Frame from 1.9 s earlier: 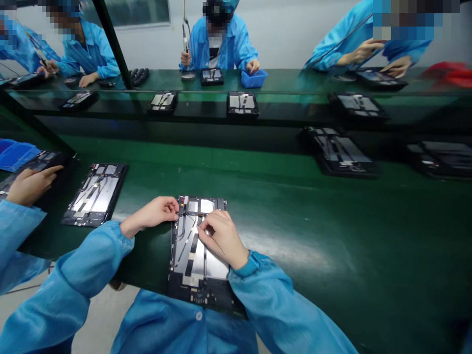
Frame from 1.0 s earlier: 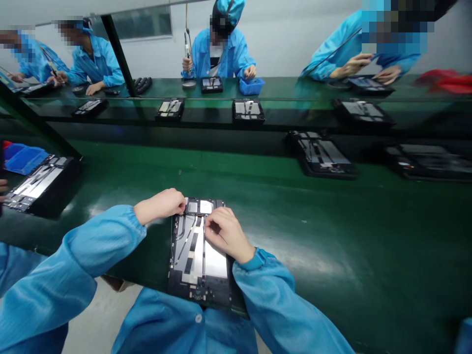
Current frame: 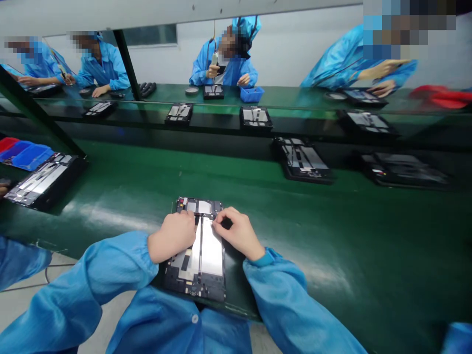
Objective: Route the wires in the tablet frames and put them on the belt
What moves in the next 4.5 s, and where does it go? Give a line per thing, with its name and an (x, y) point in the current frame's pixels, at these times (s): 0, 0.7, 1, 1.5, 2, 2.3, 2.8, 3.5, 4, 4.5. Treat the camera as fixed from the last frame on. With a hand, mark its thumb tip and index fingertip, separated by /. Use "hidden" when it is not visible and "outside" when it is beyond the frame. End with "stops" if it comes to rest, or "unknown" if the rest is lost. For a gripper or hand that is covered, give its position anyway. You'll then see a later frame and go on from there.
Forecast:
left hand: (190, 225)/(189, 221) (212, 216)/(211, 217) (213, 214)/(213, 219) (219, 216)/(218, 216) (211, 212)/(209, 214) (212, 213)/(209, 214) (170, 212)/(176, 210) (166, 233)/(162, 207) (171, 250)/(173, 227) (174, 238)/(173, 225)
right hand: (218, 222)/(219, 224) (227, 222)/(230, 221) (228, 223)/(230, 221) (221, 213)/(228, 214) (216, 215)/(219, 211) (217, 216)/(219, 211) (230, 207)/(233, 204) (186, 245)/(184, 246) (180, 231)/(177, 236) (180, 226)/(178, 231)

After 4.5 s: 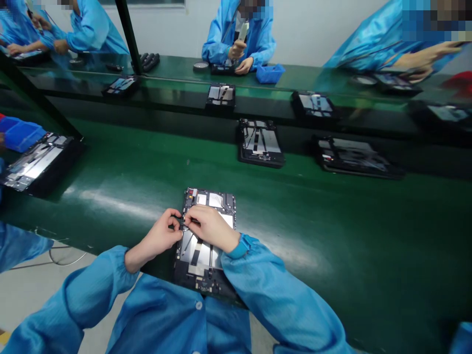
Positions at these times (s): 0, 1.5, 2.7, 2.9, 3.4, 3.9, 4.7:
black tablet frame with silver battery: (206, 242) (207, 243) (206, 243) (208, 243) (192, 223) (151, 203) (99, 178)
black tablet frame with silver battery: (260, 143) (260, 143) (260, 143) (260, 143) (260, 143) (260, 143) (262, 117)
left hand: (182, 233)/(181, 218) (183, 219)/(180, 210) (191, 203)/(183, 199) (190, 208)/(182, 205) (187, 202)/(186, 183) unknown
right hand: (189, 220)/(187, 226) (193, 201)/(189, 198) (209, 197)/(204, 194) (231, 201)/(235, 206) (218, 211)/(227, 221) (220, 208)/(224, 218) (230, 209)/(230, 211)

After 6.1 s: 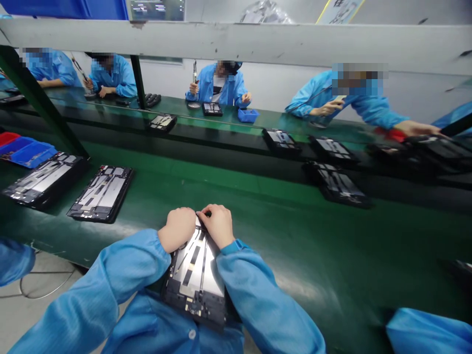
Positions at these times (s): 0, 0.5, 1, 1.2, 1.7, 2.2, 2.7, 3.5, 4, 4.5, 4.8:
black tablet frame with silver battery: (198, 270) (201, 267) (199, 263) (198, 263) (198, 263) (198, 263) (199, 263) (202, 263) (209, 263) stops
left hand: (190, 217)/(188, 219) (170, 219)/(170, 220) (179, 225)/(182, 227) (181, 226)/(183, 226) (183, 228)/(182, 226) (183, 223)/(183, 225) (186, 221)/(185, 225) (193, 240)/(193, 236) (193, 239)/(193, 237) (218, 234)/(218, 236) (219, 232)/(217, 236)
right hand: (200, 211)/(202, 216) (205, 230)/(203, 234) (207, 234)/(207, 238) (207, 235)/(206, 240) (205, 236)/(206, 240) (206, 238)/(207, 242) (217, 240)/(217, 241) (223, 240)/(222, 241) (229, 240)/(232, 238) (230, 240)/(234, 239) (232, 240)/(237, 240)

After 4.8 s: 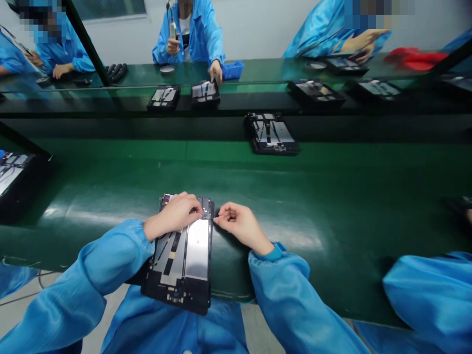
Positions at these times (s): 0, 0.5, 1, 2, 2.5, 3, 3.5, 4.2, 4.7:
black tablet frame with silver battery: (181, 252) (179, 252) (178, 252) (174, 252) (168, 253) (169, 249) (174, 248) stops
left hand: (200, 213)/(199, 217) (206, 216)/(207, 215) (198, 210)/(198, 212) (169, 195)/(169, 196) (156, 217)/(159, 220) (152, 243)/(156, 225) (156, 252)/(156, 233) (156, 243)/(157, 230) (158, 236)/(156, 228)
right hand: (213, 219)/(220, 217) (210, 213)/(218, 211) (204, 214)/(208, 206) (206, 212)/(212, 208) (185, 219)/(184, 219) (167, 245)/(161, 247) (158, 232)/(158, 235) (158, 228)/(158, 231) (159, 227)/(160, 229)

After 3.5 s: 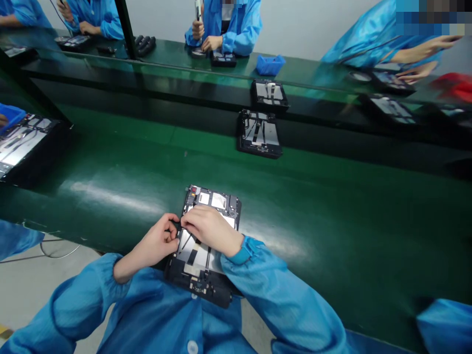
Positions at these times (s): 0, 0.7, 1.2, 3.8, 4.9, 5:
black tablet frame with silver battery: (206, 244) (204, 245) (204, 245) (114, 184) (87, 175) (87, 175)
black tablet frame with silver battery: (259, 133) (259, 133) (259, 133) (259, 133) (282, 105) (294, 106)
left hand: (178, 242)/(179, 224) (179, 233)/(180, 220) (182, 227)/(180, 218) (107, 161)/(101, 151) (218, 123)/(212, 124) (218, 127)/(212, 128)

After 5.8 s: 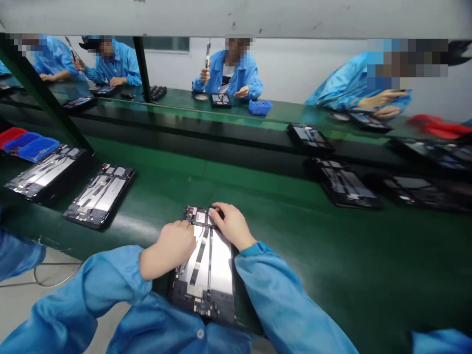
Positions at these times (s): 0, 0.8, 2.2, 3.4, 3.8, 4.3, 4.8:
left hand: (190, 239)/(189, 239) (189, 236)/(190, 236) (187, 227)/(185, 222) (189, 217)/(189, 225) (191, 216)/(189, 222) (199, 235)/(197, 230) (197, 236)/(197, 234)
right hand: (214, 210)/(213, 209) (201, 213)/(203, 215) (204, 231)/(204, 233) (209, 237)/(211, 238) (215, 230)/(217, 231) (219, 229)/(216, 232) (228, 234)/(231, 232)

